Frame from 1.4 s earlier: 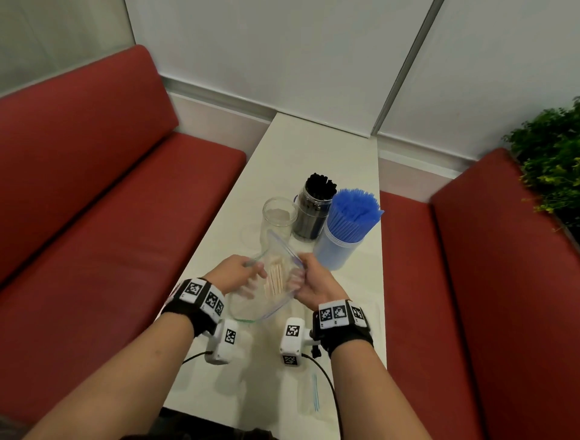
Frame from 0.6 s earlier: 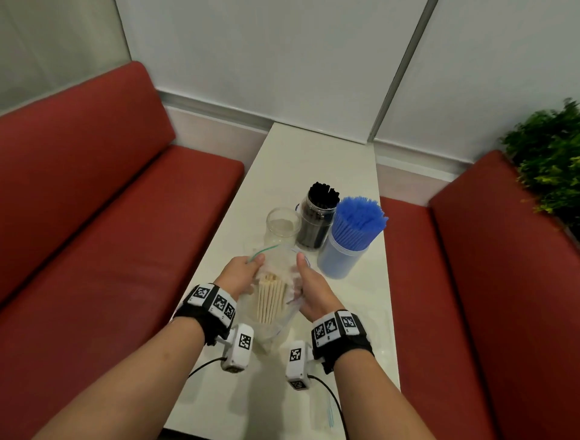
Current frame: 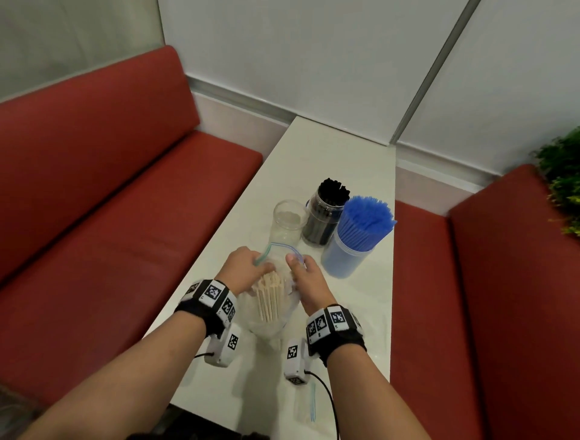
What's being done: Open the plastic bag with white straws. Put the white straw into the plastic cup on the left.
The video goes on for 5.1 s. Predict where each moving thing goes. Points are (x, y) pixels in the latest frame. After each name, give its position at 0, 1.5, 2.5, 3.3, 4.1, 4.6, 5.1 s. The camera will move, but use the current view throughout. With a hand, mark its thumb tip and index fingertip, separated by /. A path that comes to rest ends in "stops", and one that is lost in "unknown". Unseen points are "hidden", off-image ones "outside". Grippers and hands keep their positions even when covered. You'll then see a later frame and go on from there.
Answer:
clear zip plastic bag of white straws: (270, 295) (252, 310) (267, 325) stops
bunch of white straws: hidden hidden (281, 266) (284, 217) (291, 210) (295, 196) (283, 221)
left hand: (274, 267)/(269, 270) (250, 285)/(248, 272) (260, 264)/(268, 264) (282, 240)/(287, 247) (264, 253)/(268, 261) (262, 284)/(277, 280) (250, 275)/(260, 280)
right hand: (287, 255)/(287, 258) (273, 280)/(265, 266) (278, 269)/(279, 273) (281, 184)/(283, 181) (280, 187)/(281, 206) (284, 180)/(288, 191) (284, 195)/(290, 199)

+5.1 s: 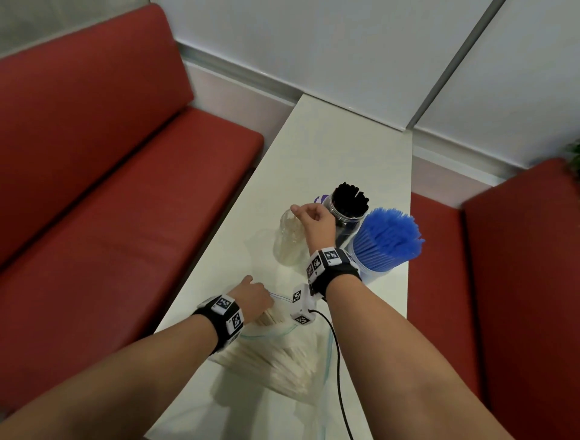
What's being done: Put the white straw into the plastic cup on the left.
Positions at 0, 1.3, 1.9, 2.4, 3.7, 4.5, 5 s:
bunch of white straws: hidden (331, 206) (304, 230) (299, 242) (319, 199) hidden hidden
left hand: (252, 298)/(264, 301) (287, 249)/(298, 265) (299, 254)/(295, 260) (307, 261)/(307, 274) (273, 279)/(275, 281) (257, 303)/(263, 302) (264, 307)/(268, 305)
right hand: (293, 207)/(299, 212) (309, 181)/(318, 211) (285, 201)/(303, 227) (275, 212)/(299, 234) (323, 193)/(318, 198) (313, 222)/(332, 214) (270, 319)/(269, 302)

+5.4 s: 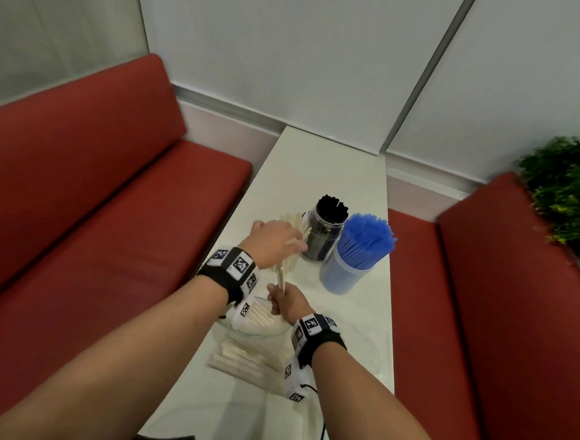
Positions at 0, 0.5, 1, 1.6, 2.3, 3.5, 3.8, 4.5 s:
bunch of white straws: (281, 275) (306, 217) (294, 241) (305, 225) hidden hidden hidden hidden
bunch of white straws: hidden hidden hidden hidden hidden (283, 272) (296, 252) (295, 235)
left hand: (305, 245)/(300, 245) (280, 256)/(296, 271) (286, 262)/(285, 270) (262, 265)/(270, 276) (262, 314)/(270, 308) (316, 233)/(294, 249) (279, 193)/(291, 209) (287, 249)/(285, 258)
right hand: (270, 285)/(271, 296) (286, 206)/(293, 227) (280, 218)/(285, 243) (299, 230)/(298, 231) (287, 228)/(304, 214) (265, 275)/(274, 294) (277, 238)/(283, 259) (285, 204)/(287, 230)

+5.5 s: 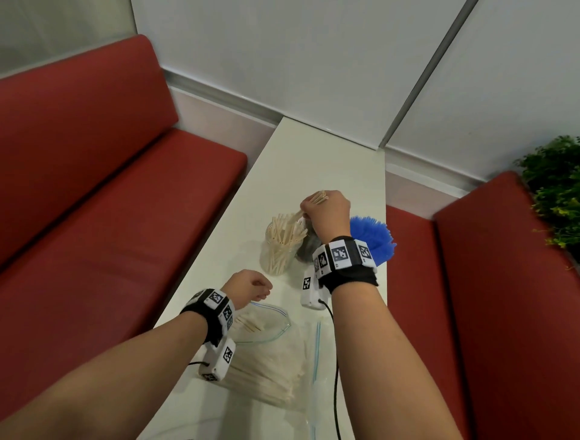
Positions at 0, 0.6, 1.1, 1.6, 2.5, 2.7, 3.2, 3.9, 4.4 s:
bunch of white straws: hidden hidden hidden hidden (284, 241) (288, 243) (286, 249) (306, 209) hidden
left hand: (265, 289)/(269, 290) (243, 324)/(254, 317) (245, 314)/(243, 316) (248, 310)/(248, 303) (273, 264)/(280, 274) (280, 270)/(279, 279) (283, 272)/(279, 283) (254, 285)/(253, 297) (248, 326)/(259, 318)
right hand: (308, 206)/(306, 212) (285, 226)/(300, 224) (281, 234)/(297, 219) (263, 310)/(254, 299) (269, 229)/(271, 231) (272, 224)/(273, 230) (263, 232)/(275, 248) (299, 209)/(296, 206) (284, 224)/(291, 213)

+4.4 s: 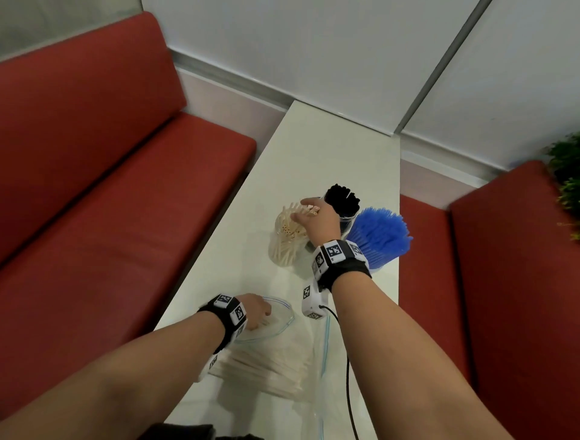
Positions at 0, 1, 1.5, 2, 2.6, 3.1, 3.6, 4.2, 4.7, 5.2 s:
bunch of white straws: hidden hidden hidden (314, 233) (306, 230) (290, 245) (316, 202) (310, 210) hidden hidden
left hand: (256, 317)/(268, 309) (257, 308)/(252, 302) (287, 300)/(264, 289) (274, 226)/(288, 247) (301, 242)/(307, 255) (276, 256)/(273, 267) (270, 254)/(276, 266) (264, 314)/(266, 307) (241, 316)/(246, 317) (243, 310)/(245, 315)
right hand: (294, 215)/(301, 203) (293, 247)/(284, 231) (254, 300)/(258, 306) (298, 201)/(304, 229) (292, 198)/(305, 225) (290, 242)/(292, 240) (324, 191)/(322, 191) (314, 200)/(311, 202) (298, 208)/(309, 189) (283, 221)/(306, 198)

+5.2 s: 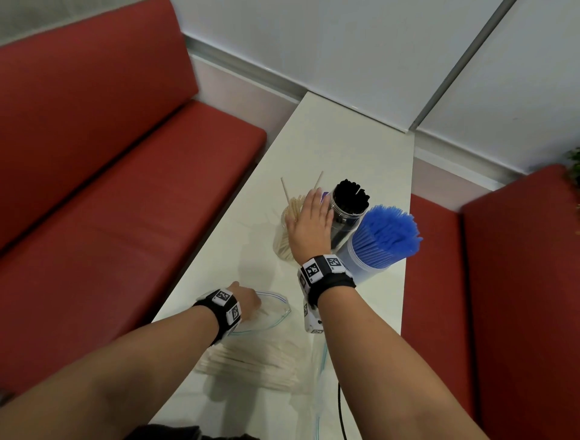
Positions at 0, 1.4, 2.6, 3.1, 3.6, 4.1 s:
bunch of white straws: hidden (270, 293) (313, 215) (300, 252) (322, 203) hidden
left hand: (244, 303)/(247, 307) (247, 269)/(244, 266) (307, 239)/(308, 249) (278, 261)/(280, 278) (267, 300)/(268, 301) (246, 313)/(254, 312)
right hand: (290, 215)/(314, 192) (271, 285)/(255, 274) (297, 179)/(314, 209) (295, 254)/(294, 253) (322, 201)/(320, 201) (307, 203)/(315, 192)

